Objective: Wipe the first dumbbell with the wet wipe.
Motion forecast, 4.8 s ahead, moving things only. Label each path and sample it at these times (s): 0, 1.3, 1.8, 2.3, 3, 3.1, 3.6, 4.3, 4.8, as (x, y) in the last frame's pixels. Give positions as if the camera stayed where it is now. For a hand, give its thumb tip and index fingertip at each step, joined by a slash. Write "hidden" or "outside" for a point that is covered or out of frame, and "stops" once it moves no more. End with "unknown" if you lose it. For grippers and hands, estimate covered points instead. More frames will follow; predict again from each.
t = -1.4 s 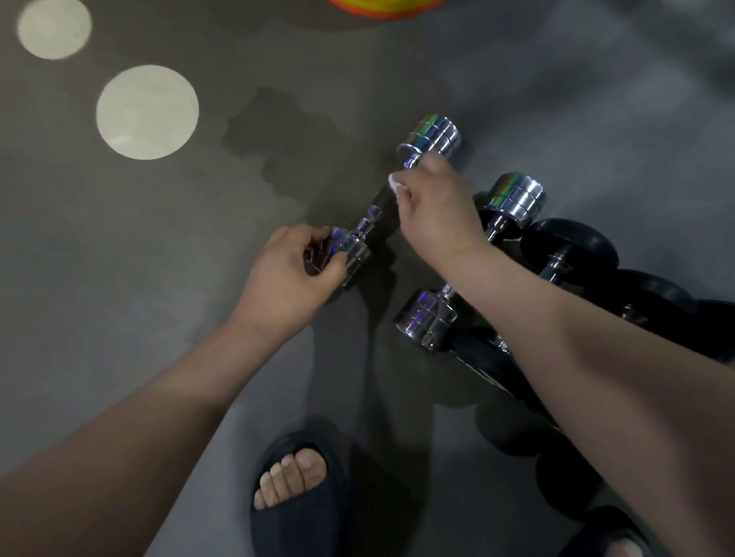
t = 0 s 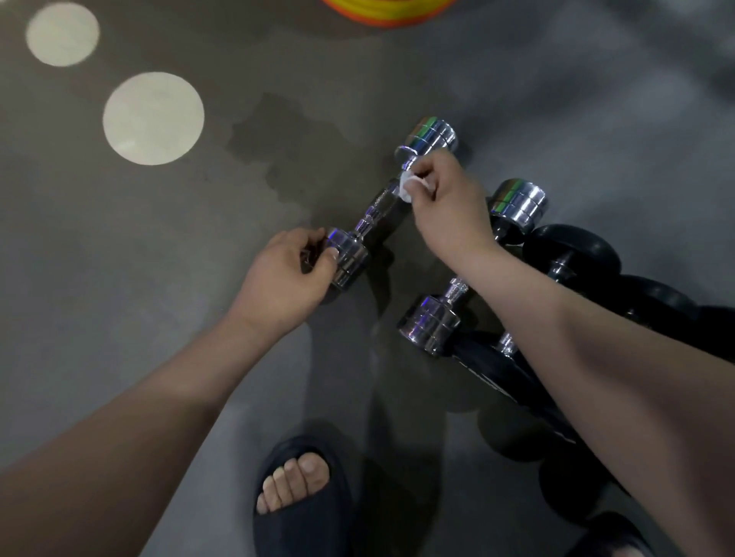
small chrome dumbbell: (384, 202) (385, 199) (383, 199) (382, 199) (377, 196) (377, 197) (369, 190) stops
white wet wipe: (410, 187) (370, 206) (378, 194) (398, 173) (353, 211) (351, 213) (383, 167) (368, 194) (375, 171)
left hand: (333, 250)/(329, 237) (347, 262)/(330, 237) (348, 262)/(330, 243) (344, 262)/(330, 239) (333, 251)/(326, 239) (331, 248)/(326, 232) (312, 240)/(320, 222) (294, 231)/(307, 221) (298, 231)/(310, 221)
right hand: (413, 181)/(411, 182) (372, 217)/(371, 218) (384, 200)/(378, 203) (405, 179)/(399, 182) (362, 221)/(356, 220) (363, 220)/(354, 221) (388, 175)/(385, 181) (370, 209)/(361, 172) (378, 169)/(375, 159)

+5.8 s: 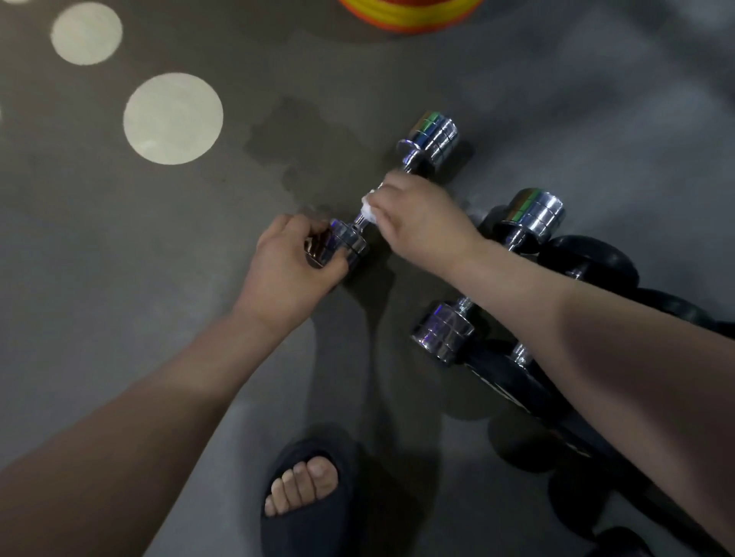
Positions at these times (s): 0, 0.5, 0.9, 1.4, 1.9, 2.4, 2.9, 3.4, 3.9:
small chrome dumbbell: (385, 193) (385, 194) (398, 205) (408, 212) (400, 207) (377, 190) (372, 183) (365, 179) (356, 174)
white wet wipe: (369, 208) (387, 184) (384, 213) (415, 197) (390, 210) (368, 197) (360, 192) (376, 165) (351, 180)
left hand: (342, 252)/(328, 233) (347, 256)/(333, 238) (355, 272)/(346, 252) (362, 298)/(361, 269) (356, 285)/(344, 256) (316, 239)/(314, 227) (324, 234)/(311, 223) (312, 224)/(301, 214) (297, 213)/(299, 213)
right hand: (375, 209)/(379, 220) (401, 185)/(398, 196) (397, 218)/(395, 229) (432, 201)/(424, 210) (400, 212)/(399, 216) (375, 198)/(377, 207) (366, 193)/(368, 204) (388, 173)/(382, 180) (362, 185)/(357, 183)

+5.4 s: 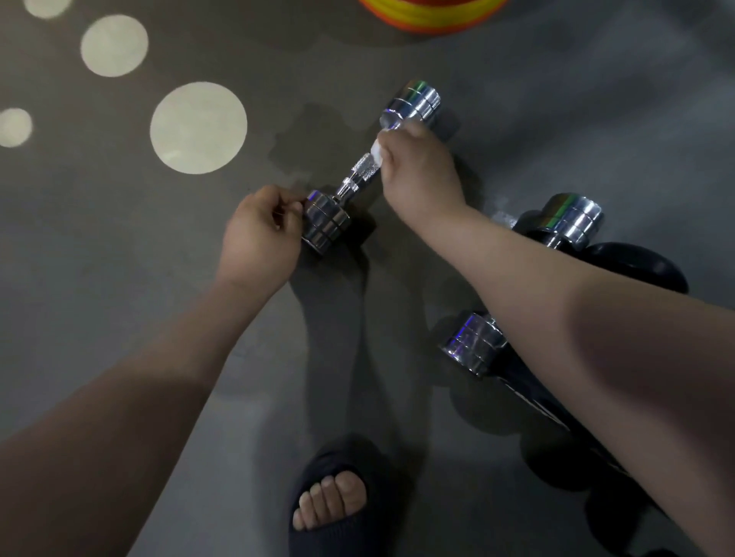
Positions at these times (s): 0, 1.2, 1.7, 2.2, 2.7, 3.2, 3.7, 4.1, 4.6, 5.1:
small chrome dumbbell: (364, 169) (345, 152) (335, 145) (339, 150) (345, 155) (354, 156) (366, 164) (364, 162) (331, 139) (318, 129)
white wet wipe: (378, 152) (330, 164) (328, 156) (358, 127) (360, 134) (352, 149) (363, 157) (345, 171) (305, 161) (323, 115)
left hand: (293, 207)/(299, 210) (272, 187)/(276, 197) (267, 179)/(276, 185) (280, 187)/(278, 185) (295, 202)/(280, 195) (317, 221)/(290, 211) (335, 243)/(300, 226) (327, 237)/(297, 223) (256, 175)/(256, 183) (253, 162)/(255, 169)
right hand: (388, 150)/(386, 163) (338, 165)/(340, 174) (340, 154)/(338, 149) (375, 127)/(374, 129) (371, 131)/(366, 136) (361, 147)/(352, 156) (371, 155)/(366, 165) (355, 170)/(353, 178) (319, 172)/(314, 175) (336, 116)/(330, 120)

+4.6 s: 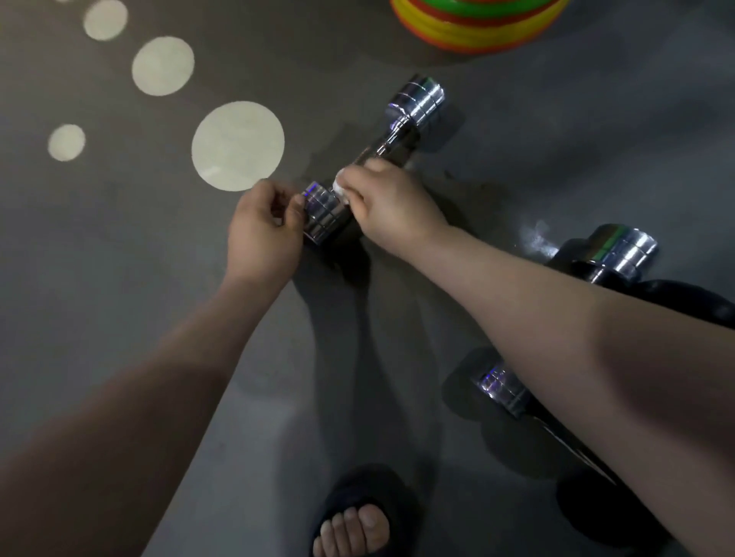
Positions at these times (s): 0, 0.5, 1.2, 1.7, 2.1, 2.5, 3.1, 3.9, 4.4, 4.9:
small chrome dumbbell: (367, 161) (355, 150) (359, 156) (379, 165) stops
white wet wipe: (341, 184) (361, 137) (341, 181) (367, 179) (381, 164) (380, 154) (353, 159) (347, 171) (361, 165) (363, 165)
left hand: (293, 198)/(292, 204) (291, 185)/(291, 190) (303, 196)/(293, 195) (363, 194)/(359, 178) (384, 156)/(372, 164) (371, 157)/(379, 160) (313, 137)/(317, 150) (300, 117)/(308, 136) (378, 186)/(364, 151) (338, 150)/(335, 133)
right hand: (355, 195)/(349, 198) (374, 139)/(368, 143) (349, 186)/(356, 189) (374, 181)/(371, 164) (388, 157)/(378, 157) (408, 155)/(405, 164) (388, 174)/(389, 176) (389, 182)/(391, 188) (391, 182)/(389, 132) (382, 176)/(390, 168)

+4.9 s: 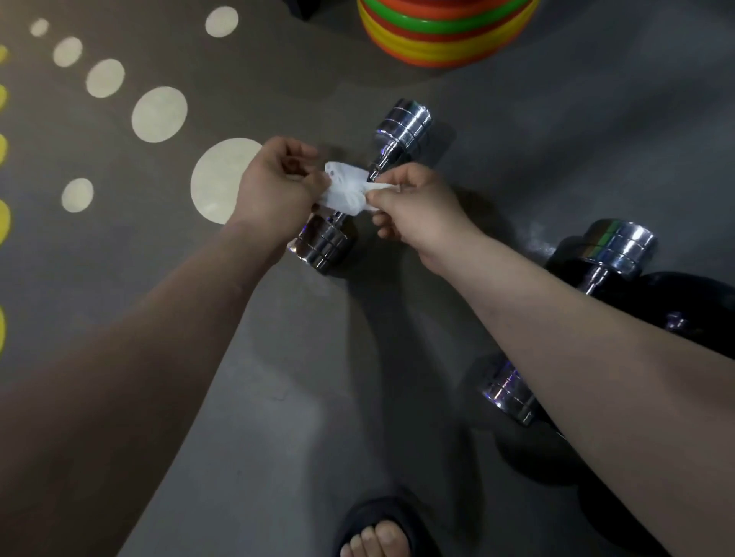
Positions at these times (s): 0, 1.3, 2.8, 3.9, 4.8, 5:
white wet wipe: (348, 188) (375, 186) (391, 152) (351, 202) (368, 177) (364, 179)
left hand: (323, 177)/(318, 161) (365, 185)/(352, 179) (395, 152)/(381, 152) (351, 209)/(341, 200) (363, 172)/(359, 196) (358, 177)/(366, 173)
right hand: (369, 196)/(375, 188) (401, 149)/(437, 100) (406, 142)/(419, 119) (407, 149)/(419, 129) (401, 147)/(415, 125) (401, 147)/(417, 119)

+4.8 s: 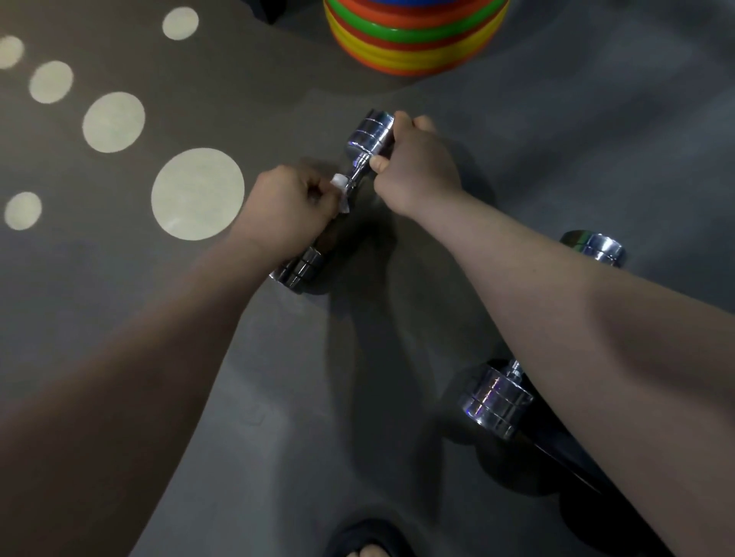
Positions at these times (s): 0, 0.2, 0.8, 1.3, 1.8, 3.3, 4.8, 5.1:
small chrome dumbbell: (336, 201) (335, 200) (335, 200) (335, 200) (334, 199) (322, 191) stops
white wet wipe: (340, 192) (336, 193) (339, 200) (332, 199) (342, 192) (325, 190) (319, 205) (313, 209)
left hand: (334, 186)/(331, 211) (329, 191)/(337, 186) (329, 204)/(331, 198) (323, 194)/(329, 195) (339, 185)/(339, 182) (322, 186)/(309, 187) (283, 234)/(271, 227) (289, 236)/(270, 224)
right hand: (373, 159)/(387, 136) (373, 159)/(388, 130) (374, 159)/(390, 129) (373, 159)/(388, 130) (369, 156)/(386, 119) (345, 130)/(370, 85) (320, 207)/(328, 199) (318, 203)/(331, 203)

